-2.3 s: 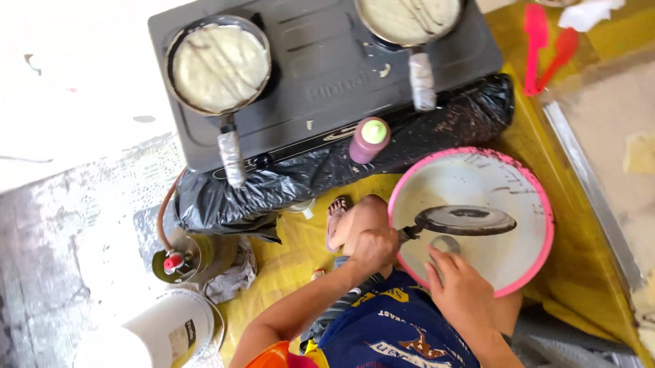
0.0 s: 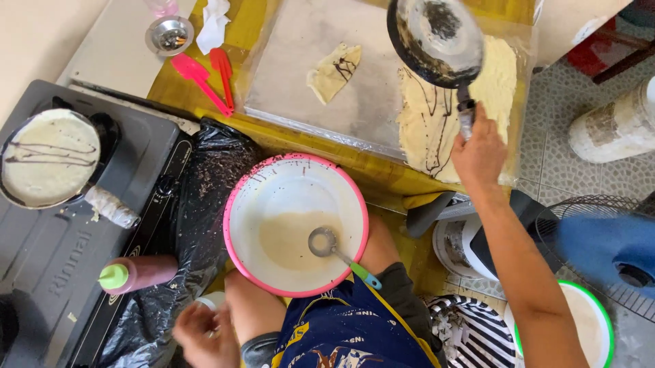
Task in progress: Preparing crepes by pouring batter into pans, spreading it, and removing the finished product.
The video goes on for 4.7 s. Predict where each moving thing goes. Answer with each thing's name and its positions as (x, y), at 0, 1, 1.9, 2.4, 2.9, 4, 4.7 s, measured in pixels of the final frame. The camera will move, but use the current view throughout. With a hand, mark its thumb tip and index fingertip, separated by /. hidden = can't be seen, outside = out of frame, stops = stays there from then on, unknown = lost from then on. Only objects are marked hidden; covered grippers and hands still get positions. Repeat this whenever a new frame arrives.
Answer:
black frying pan with wrapped handle: (436, 37) (121, 324) (257, 248) (204, 256) outside (237, 239) (227, 226)
chocolate squeeze bottle with green cap: (140, 273) (192, 257) (349, 247) (291, 263) (116, 286) (130, 284) (130, 284)
metal ladle with green handle: (343, 257) (343, 257) (343, 257) (343, 257) (343, 257) (324, 228) (275, 224)
left hand: (243, 305)/(218, 292) outside (280, 318)/(285, 322) (245, 329)/(251, 335) outside (237, 315)/(222, 332) (228, 282)/(240, 299)
right hand: (457, 137)/(475, 106) (184, 272)/(186, 229) (323, 255)/(334, 219) (263, 271)/(269, 234) (122, 308)/(115, 261) (361, 233)/(356, 220) (337, 235)/(317, 224)

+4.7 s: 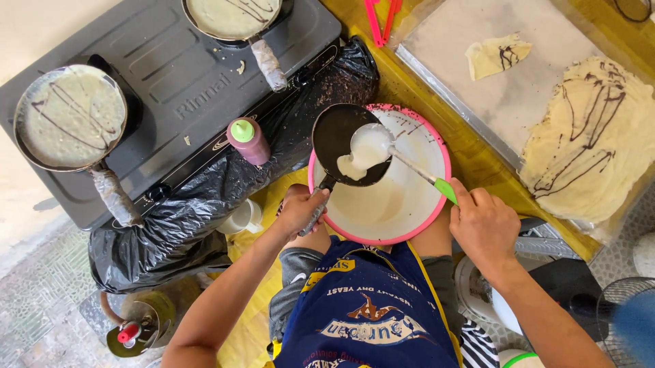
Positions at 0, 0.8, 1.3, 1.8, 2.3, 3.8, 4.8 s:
black frying pan with wrapped handle: (351, 144) (383, 128) (395, 180) (411, 175) (415, 176) (367, 158) (243, 3)
black frying pan with wrapped handle: (231, 9) (231, 9) (231, 9) (231, 9) (231, 9) (231, 9) (469, 75)
metal ladle with green handle: (407, 164) (418, 169) (425, 175) (460, 163) (453, 153) (392, 228) (392, 228)
thin crepe with chocolate stripes: (231, 9) (231, 9) (231, 9) (231, 9) (231, 9) (231, 9) (469, 81)
thin crepe with chocolate stripes: hidden hidden (394, 182) (411, 175) (415, 176) hidden (243, 3)
left hand: (326, 190)/(323, 210) (363, 201)/(368, 218) (368, 220)/(355, 233) (367, 240)/(365, 254) (368, 241)/(364, 254) (330, 218)/(322, 221) (270, 54)/(282, 69)
right hand: (463, 202)/(454, 182) (481, 217)/(471, 199) (462, 219)/(467, 202) (498, 222)/(500, 204) (494, 210)/(496, 192) (392, 210)/(398, 199) (494, 172)/(468, 158)

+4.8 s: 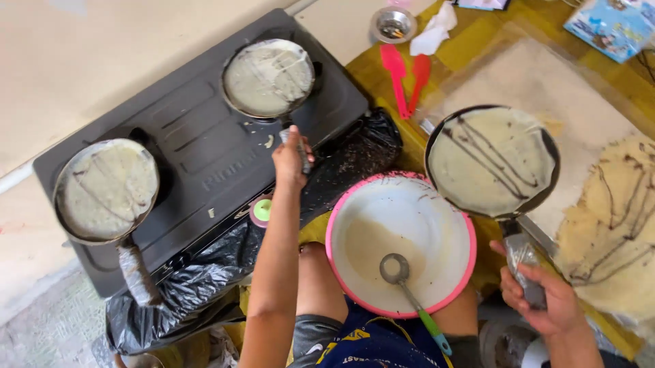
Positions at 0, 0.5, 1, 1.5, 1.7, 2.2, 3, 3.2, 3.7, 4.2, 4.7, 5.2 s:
black frying pan with wrapped handle: (492, 160) outside outside (370, 178) (233, 213) (272, 230) (430, 254) (411, 252) (350, 231) (86, 258) (335, 230) (350, 225)
chocolate squeeze bottle with green cap: (262, 211) (262, 211) (262, 211) (262, 211) (294, 217) (386, 236) (514, 340) (503, 307) (415, 265) (263, 217) (272, 224) (272, 224)
metal ladle with green handle: (411, 297) (411, 297) (411, 297) (411, 297) (411, 297) (411, 297) (411, 297) (411, 297) (411, 297) (411, 297) (408, 278) (403, 264)
thin crepe with chocolate stripes: (491, 160) (624, 232) stops
left hand: (291, 128)/(303, 140) (313, 192)/(347, 211) (390, 272)/(399, 305) (405, 311)/(395, 279) (282, 344)/(276, 323) (287, 339)/(284, 348) (396, 330)/(381, 336) (380, 329)/(368, 336) (334, 324)/(330, 326) (216, 340)/(210, 340) (329, 333)/(315, 335) (335, 310)/(318, 318)
right hand: (522, 268)/(492, 246) (654, 318)/outside outside (404, 283)/(382, 290) (315, 250)/(314, 227) (368, 247)/(387, 209) (467, 324)/(494, 292) (456, 300)/(486, 270) (378, 269)/(400, 241) (256, 237)/(269, 201) (436, 316)/(441, 313) (434, 290)/(433, 285)

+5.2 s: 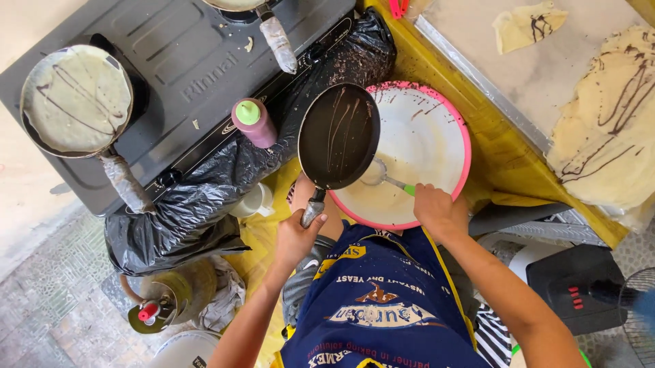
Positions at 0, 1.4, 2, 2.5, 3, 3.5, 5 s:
black frying pan with wrapped handle: (339, 136) (361, 119) (404, 149) (403, 152) (367, 137) (413, 142) (391, 132)
metal ladle with green handle: (394, 182) (432, 125) (452, 144) (472, 150) (456, 180) (477, 120) (433, 205)
thin crepe with chocolate stripes: hidden hidden (414, 151) (422, 156) (385, 141) (430, 148) hidden
left hand: (326, 217)/(310, 226) (348, 196)/(355, 210) (377, 182)/(366, 200) (365, 217)/(352, 227) (354, 197)/(334, 196) (375, 213)/(371, 224) (342, 184)/(325, 183)
right hand: (425, 202)/(423, 198) (502, 181)/(492, 156) (498, 201)/(500, 175) (515, 214)/(524, 190) (493, 232)/(497, 209) (529, 192)/(523, 168) (466, 234)/(465, 221)

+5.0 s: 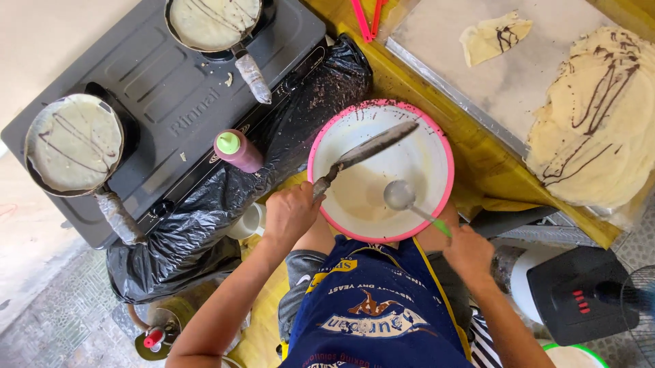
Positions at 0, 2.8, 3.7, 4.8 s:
black frying pan with wrapped handle: (74, 144) (632, 108) (216, 131) (374, 172)
black frying pan with wrapped handle: (376, 145) (93, 150) stops
chocolate squeeze bottle with green cap: (238, 150) (238, 150) hidden (437, 219)
metal ladle with green handle: (421, 213) (406, 229) stops
left hand: (322, 199)/(305, 199) (243, 227)/(217, 223) (303, 230)/(295, 212) (348, 239)/(343, 249)
right hand: (450, 240)/(450, 227) outside (300, 204)/(297, 225) (406, 226)/(420, 197)

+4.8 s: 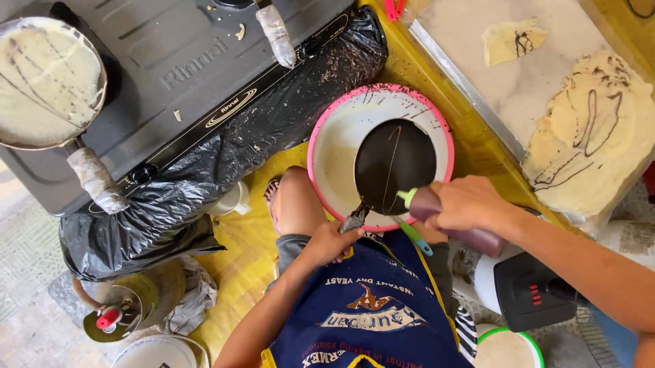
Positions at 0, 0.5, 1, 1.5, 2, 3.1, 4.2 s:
black frying pan with wrapped handle: (395, 167) (393, 163) (229, 116) (237, 139) (352, 152) (359, 128) (407, 169)
chocolate squeeze bottle with green cap: (453, 220) (472, 219) (334, 116) (293, 121) (255, 126) stops
metal ladle with green handle: (409, 231) (409, 231) (409, 231) (409, 231) (391, 204) (438, 149) (451, 168)
left hand: (358, 233)/(350, 243) (361, 230)/(350, 244) (261, 225)/(261, 228) (272, 257)/(270, 259) (325, 226)/(305, 237) (332, 179)/(326, 198) (373, 212)/(359, 227)
right hand: (429, 225)/(438, 197) (443, 221)/(450, 193) (321, 133)/(333, 94) (352, 203)/(352, 200) (414, 225)/(416, 209) (486, 195)/(481, 170) (477, 216)/(481, 195)

